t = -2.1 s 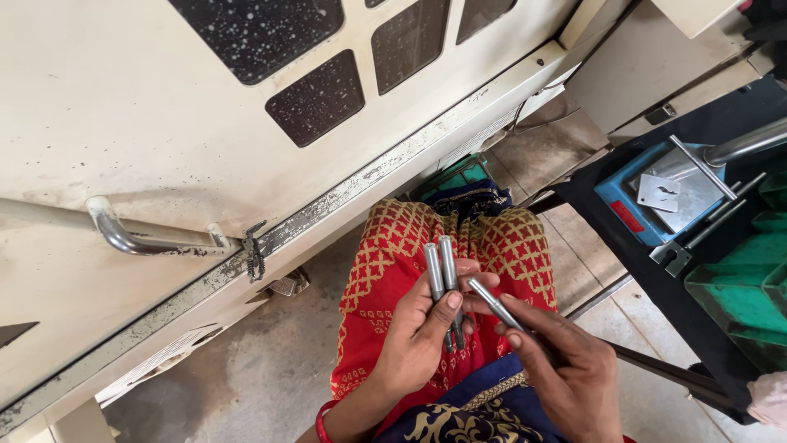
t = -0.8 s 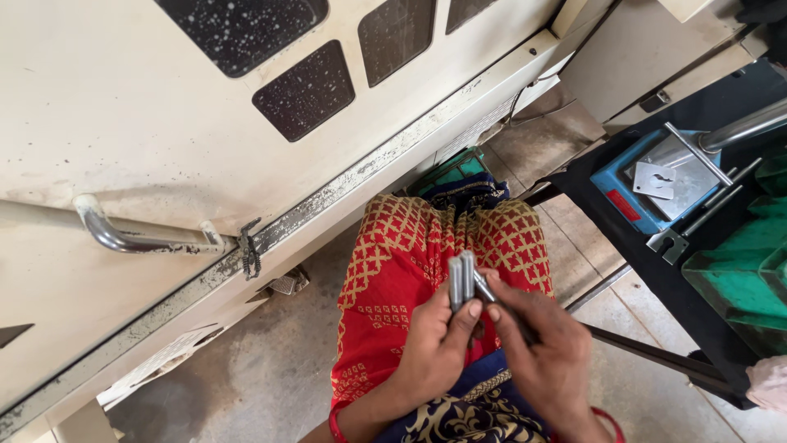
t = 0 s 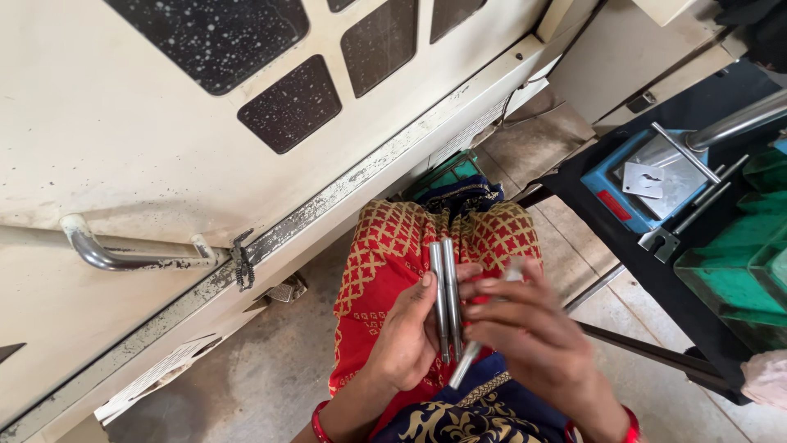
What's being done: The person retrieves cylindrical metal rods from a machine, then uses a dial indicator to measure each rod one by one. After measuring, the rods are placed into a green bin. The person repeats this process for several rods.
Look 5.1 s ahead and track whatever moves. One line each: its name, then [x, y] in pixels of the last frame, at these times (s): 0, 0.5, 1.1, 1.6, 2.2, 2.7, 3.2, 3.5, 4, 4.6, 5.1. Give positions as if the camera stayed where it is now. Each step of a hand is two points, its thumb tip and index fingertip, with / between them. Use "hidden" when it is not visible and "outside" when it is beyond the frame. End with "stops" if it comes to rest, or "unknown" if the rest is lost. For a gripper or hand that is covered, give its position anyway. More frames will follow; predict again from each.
pair of steel rods: [445, 299] [443, 302] [478, 286] [752, 333] [661, 306] outside outside hidden hidden hidden hidden
steel rod: [484, 325] [461, 299] [494, 289] [736, 312] [689, 316] outside hidden hidden hidden hidden hidden
left hand: [423, 275]/[470, 270] [434, 283]/[466, 270] [495, 295]/[501, 279] [610, 329]/[603, 301] [715, 314]/[755, 292] [503, 263]/[494, 218] [425, 281]/[415, 242] [482, 284]/[482, 243] [411, 301]/[401, 279] [410, 316]/[404, 287] [410, 304]/[406, 280]
right hand: [488, 331]/[476, 328] [489, 300]/[489, 268] [469, 327]/[463, 297] [705, 330]/[689, 324] [623, 305]/[623, 274] outside outside outside [699, 213]/[704, 212] [687, 233]/[698, 234] [687, 232]/[704, 233]

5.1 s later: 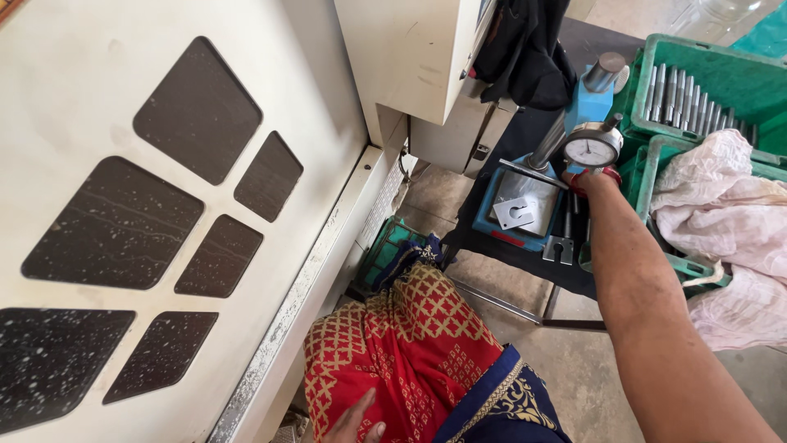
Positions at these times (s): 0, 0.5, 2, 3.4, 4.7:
steel rod: hidden [621, 136] [494, 221] [562, 211] [578, 186]
steel rod: hidden hidden [357, 422] [378, 403] [394, 394]
left hand: [377, 416]/[364, 390] [399, 409]/[393, 377] [356, 406]/[366, 388] [377, 386]/[385, 371] [395, 379]/[403, 366]
right hand: [571, 195]/[586, 187] [600, 155]/[617, 144] [502, 241]/[508, 229] [540, 223]/[556, 218] [557, 202]/[575, 194]

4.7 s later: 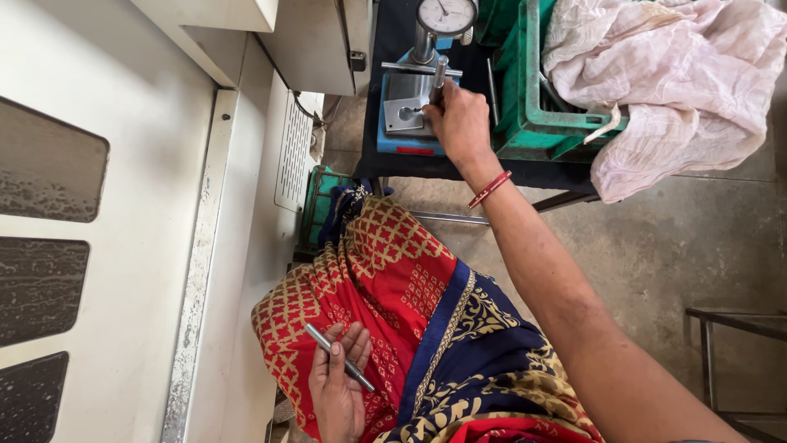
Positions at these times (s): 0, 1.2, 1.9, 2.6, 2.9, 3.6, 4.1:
steel rod: [438, 84] [434, 76] [385, 178] [333, 318] stops
steel rod: [339, 357] [341, 360] [342, 315] [445, 118] [433, 116] [427, 82] [425, 81]
left hand: [334, 344]/[340, 327] [336, 347]/[343, 328] [329, 308]/[342, 287] [330, 300]/[335, 280] [329, 307]/[337, 287] stops
right hand: [425, 108]/[438, 93] [422, 100]/[433, 86] [396, 214]/[405, 207] [427, 142]/[432, 134] [422, 137]/[435, 124] [416, 110]/[426, 98] [412, 108]/[425, 92]

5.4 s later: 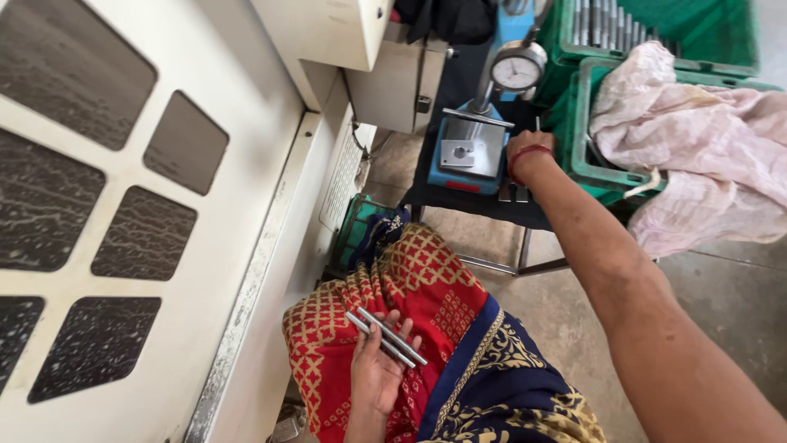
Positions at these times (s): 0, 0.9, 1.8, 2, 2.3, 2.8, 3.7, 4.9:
steel rod: [380, 340] [382, 342] [384, 341] [388, 339] [387, 337] [386, 338] [386, 337] [399, 322]
steel rod: [392, 336] [394, 339] [398, 338] [402, 336] [401, 336] [399, 336] [399, 334] [412, 321]
steel rod: [537, 124] hidden [493, 156] [497, 150] [499, 149] [496, 143] [493, 117] [542, 138]
left hand: [375, 326]/[382, 315] [375, 329]/[383, 318] [379, 326]/[389, 315] [382, 325]/[392, 315] [383, 325]/[392, 314] [381, 325]/[391, 314] [381, 323]/[391, 314] [394, 306]/[405, 296]
right hand: [523, 164]/[523, 156] [516, 131]/[521, 124] [497, 146]/[512, 141] [490, 158]/[501, 147] [484, 167]/[495, 158] [486, 160]/[499, 152] [482, 139]/[493, 132] [534, 147]/[521, 150]

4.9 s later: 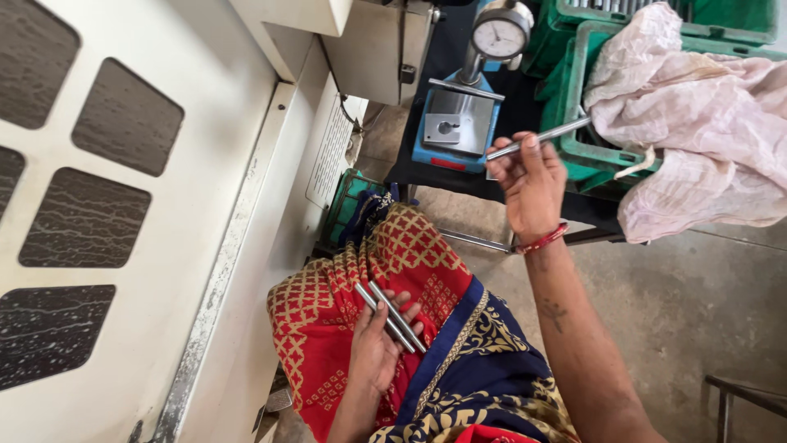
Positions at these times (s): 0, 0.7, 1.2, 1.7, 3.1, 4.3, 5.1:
steel rod: [384, 317] [461, 253] [499, 259] [458, 249] [406, 324] [389, 336] [400, 340]
steel rod: [397, 316] [466, 250] [485, 251] [444, 246] [391, 332] [382, 348] [396, 349]
steel rod: [537, 138] [464, 233] [470, 247] [419, 255] [377, 357] [365, 361] [380, 365]
slotted metal gauge plate: [443, 128] [443, 128] [440, 133] [394, 269] [373, 365] [361, 373] [366, 370]
left hand: [379, 301]/[391, 290] [450, 247]/[458, 234] [434, 134]/[416, 134] [383, 262]/[390, 250] [363, 337]/[385, 334] [350, 343]/[369, 343] [355, 338]/[376, 353]
right hand: [528, 138]/[515, 141] [452, 267]/[452, 255] [482, 260]/[472, 268] [438, 263]/[434, 267] [394, 359]/[406, 362] [381, 367]/[374, 358] [384, 388]/[396, 369]

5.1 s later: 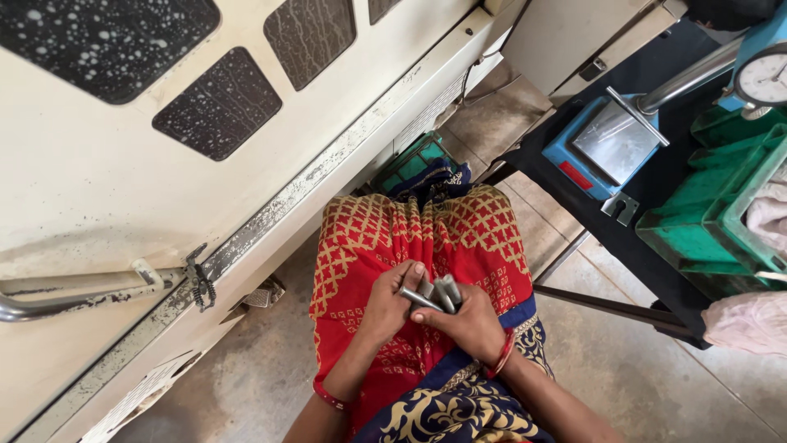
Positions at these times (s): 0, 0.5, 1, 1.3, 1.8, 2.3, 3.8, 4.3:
steel rod: [453, 292] [455, 343] [426, 311] [414, 313] [395, 329] [396, 326] outside outside
steel rod: [444, 297] [443, 339] [433, 315] [423, 323] [400, 332] [400, 322] outside outside
steel rod: [422, 300] [431, 333] [427, 295] [446, 262] [434, 275] [444, 291] [766, 244] outside
slotted metal gauge plate: [422, 293] [390, 278] [422, 265] [416, 259] [438, 272] [435, 265] [439, 225] [368, 264]
left hand: [419, 263]/[423, 289] [381, 248]/[399, 264] [396, 258]/[416, 254] [408, 246]/[425, 243] [436, 258]/[450, 264] [434, 253]/[442, 262] [429, 214]/[431, 212] [363, 251]/[364, 248]
right hand: [417, 320]/[431, 313] [419, 318]/[443, 317] [436, 298]/[431, 281] [458, 274]/[453, 260] [455, 280]/[455, 274] [432, 296]/[459, 292] [766, 259]/[761, 252] outside

